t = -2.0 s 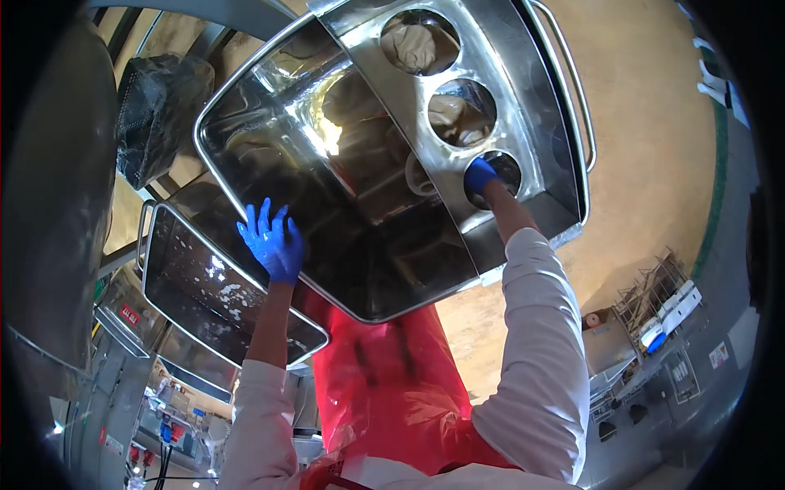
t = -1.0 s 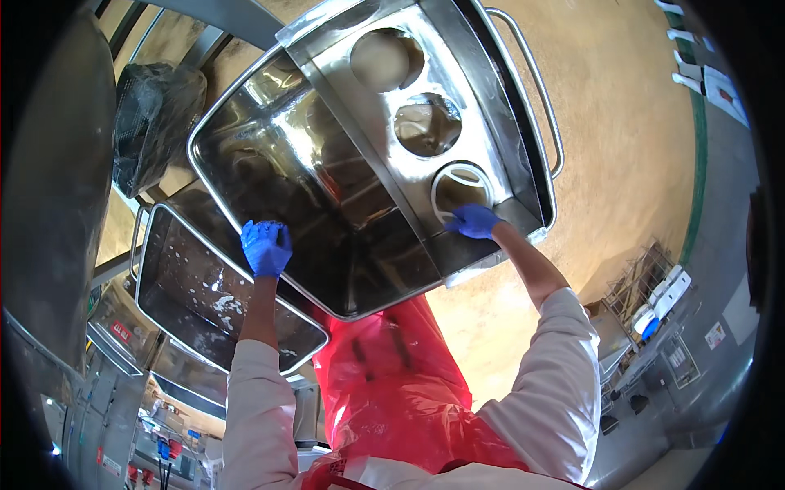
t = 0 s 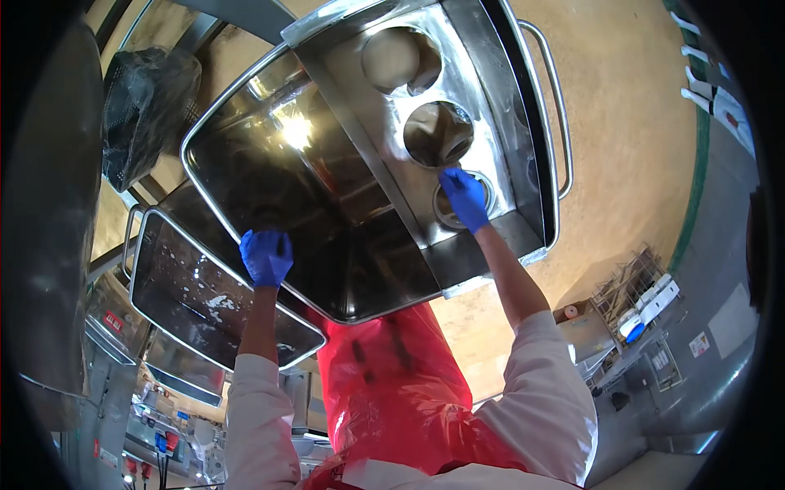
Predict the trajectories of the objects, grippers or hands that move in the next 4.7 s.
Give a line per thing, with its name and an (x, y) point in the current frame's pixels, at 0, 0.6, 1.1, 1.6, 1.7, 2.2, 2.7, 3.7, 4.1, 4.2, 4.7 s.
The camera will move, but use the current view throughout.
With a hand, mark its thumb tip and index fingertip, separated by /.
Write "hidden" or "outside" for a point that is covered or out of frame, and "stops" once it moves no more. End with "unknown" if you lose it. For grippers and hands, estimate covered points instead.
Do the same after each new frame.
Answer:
brown filter bag with white ring: (435, 134) (445, 132) (446, 132) (442, 131) (445, 133) (454, 131) (442, 131) (408, 126) stops
brown filter bag with white ring: (399, 61) (399, 61) (399, 61) (399, 61) (399, 61) (399, 61) (399, 61) (402, 62) (421, 68) (417, 65) (409, 61)
right hand: (441, 178)/(443, 169) (434, 129)/(440, 121) (439, 124)/(447, 124) (431, 118)/(441, 122) (437, 117)/(448, 123) (429, 106)/(432, 116) (432, 111)/(428, 115) (417, 50)/(419, 57) (415, 69)/(422, 65) (411, 60)/(418, 64) (388, 43)/(391, 45)

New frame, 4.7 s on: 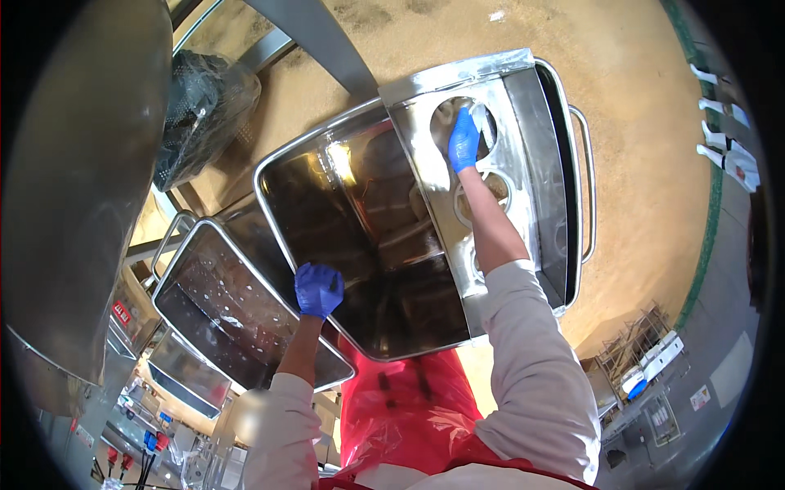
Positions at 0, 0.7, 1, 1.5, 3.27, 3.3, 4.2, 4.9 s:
steel cart with three-hole strainer tray: (420, 211) (426, 216) (436, 206) (455, 203) stops
steel cart of dark liquid: (239, 309) (239, 309) (239, 309) (239, 309) (294, 343) (300, 345) (365, 400) (406, 421)
left hand: (338, 274)/(334, 276) (338, 274)/(335, 278) (341, 273)/(336, 276) (347, 298)/(341, 284) (343, 391)/(344, 390) (346, 392)/(347, 391) (407, 423)/(406, 424) (435, 424)/(434, 421)
right hand: (455, 109)/(454, 109) (427, 104)/(441, 116) (441, 125)/(452, 123) (394, 336)/(397, 326) (383, 373)/(380, 371) (387, 375)/(384, 373) (444, 411)/(440, 409) (455, 381)/(457, 377)

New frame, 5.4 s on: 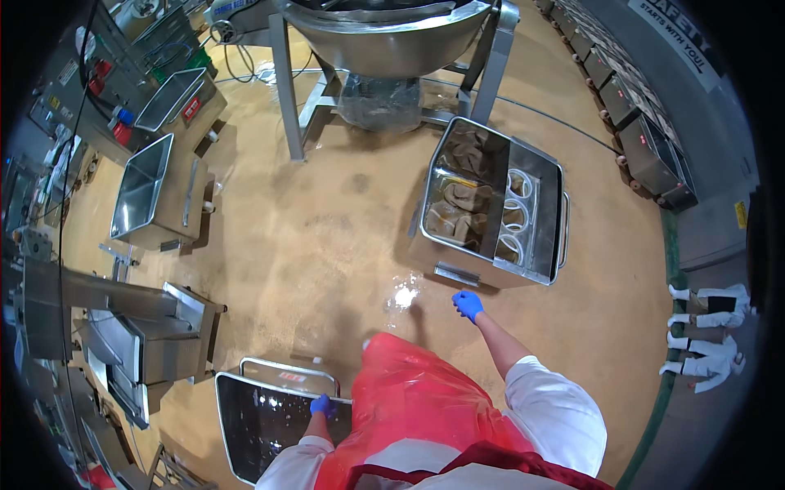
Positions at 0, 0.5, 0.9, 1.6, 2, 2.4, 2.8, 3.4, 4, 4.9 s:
steel cart with three-hole strainer tray: (491, 205) (492, 207) (486, 210) (470, 203) (425, 202) (369, 220) (354, 245) (346, 242) (356, 186) (360, 159)
left hand: (334, 398)/(331, 403) (287, 297)/(288, 297) (275, 236)/(277, 240) (274, 245)/(277, 248) (281, 273)/(283, 273) (262, 230)/(258, 217) (259, 262)/(255, 250) (261, 282)/(250, 270) (270, 229)/(264, 221) (276, 198)/(267, 195)
right hand: (453, 297)/(454, 300) (412, 218)/(424, 222) (420, 228)/(425, 227) (396, 234)/(402, 235) (355, 274)/(358, 270) (346, 325)/(346, 316) (352, 312)/(358, 309) (368, 249)/(371, 247) (421, 260)/(434, 263) (421, 235)/(432, 238)

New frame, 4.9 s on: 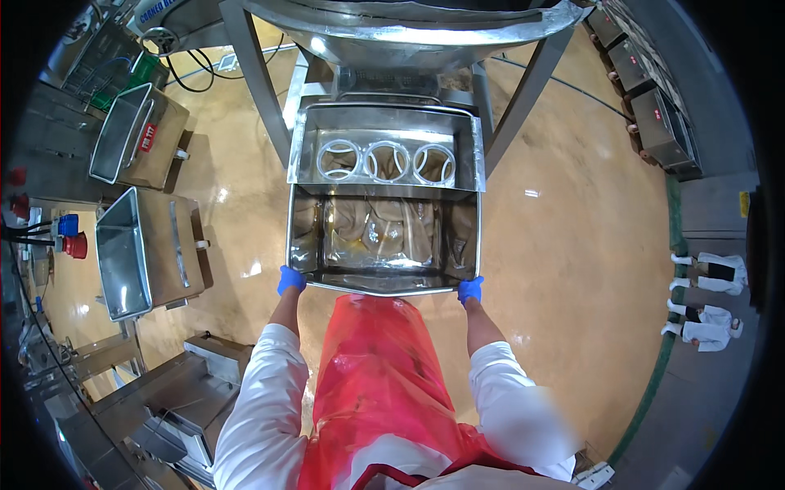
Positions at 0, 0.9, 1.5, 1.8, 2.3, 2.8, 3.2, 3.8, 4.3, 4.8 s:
steel cart with three-hole strainer tray: (385, 196) (381, 197) (342, 178) stops
metal crank handwheel: (158, 42) (158, 42) (158, 42) (158, 42) (171, 50) (173, 48) (159, 43) (158, 43) (169, 48) (156, 43)
large steel tilting kettle: (411, 32) (411, 32) (411, 32) (411, 32) (357, 4) outside outside outside outside outside
left hand: (300, 275)/(286, 269) (256, 341)/(262, 348) (183, 191)/(184, 189) (151, 99)/(150, 98) (152, 60)/(149, 63) (185, 52)/(178, 57) (145, 46)/(140, 54) (170, 39)/(165, 46) (179, 56)/(179, 63) (163, 33)/(157, 40)
right hand: (465, 279)/(475, 278) (412, 278)/(417, 279) (294, 216)/(296, 220) (273, 174)/(276, 179) (272, 158)/(275, 164) (239, 168)/(246, 171) (229, 139)/(235, 150) (235, 146)/(241, 156) (228, 152)/(234, 161) (271, 205)/(278, 217)

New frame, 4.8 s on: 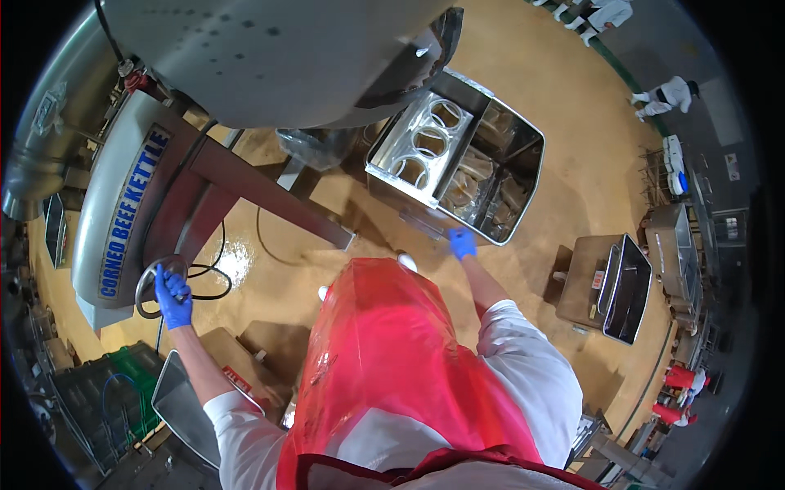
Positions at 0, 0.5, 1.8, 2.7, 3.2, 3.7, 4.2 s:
metal crank handwheel: (162, 287) (166, 282) (168, 294) (158, 289) (159, 284) (157, 285) (167, 272)
large steel tilting kettle: (300, 64) (270, 98) (270, 103) (301, 93) (341, 79) (341, 70) (336, 19)
left hand: (158, 267)/(163, 279) (144, 296)/(141, 306) (139, 319)/(150, 323) (145, 317)/(154, 318) (147, 315)/(157, 314) (146, 317)/(157, 316) (147, 312)/(162, 311)
right hand: (452, 230)/(458, 232) (493, 241)/(494, 246) (498, 240)/(503, 243) (419, 230)/(419, 231) (383, 279)/(385, 280) (429, 265)/(430, 267) (425, 273)/(423, 275)

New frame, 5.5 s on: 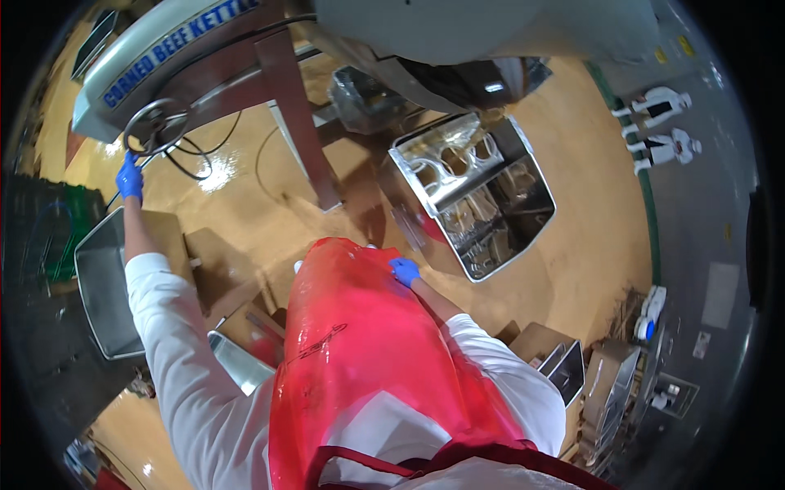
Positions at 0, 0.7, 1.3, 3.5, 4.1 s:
right hand: (393, 265)/(394, 266) (394, 268)/(395, 268) (394, 271)/(395, 268) (425, 124)/(445, 93) (425, 124)/(444, 95)

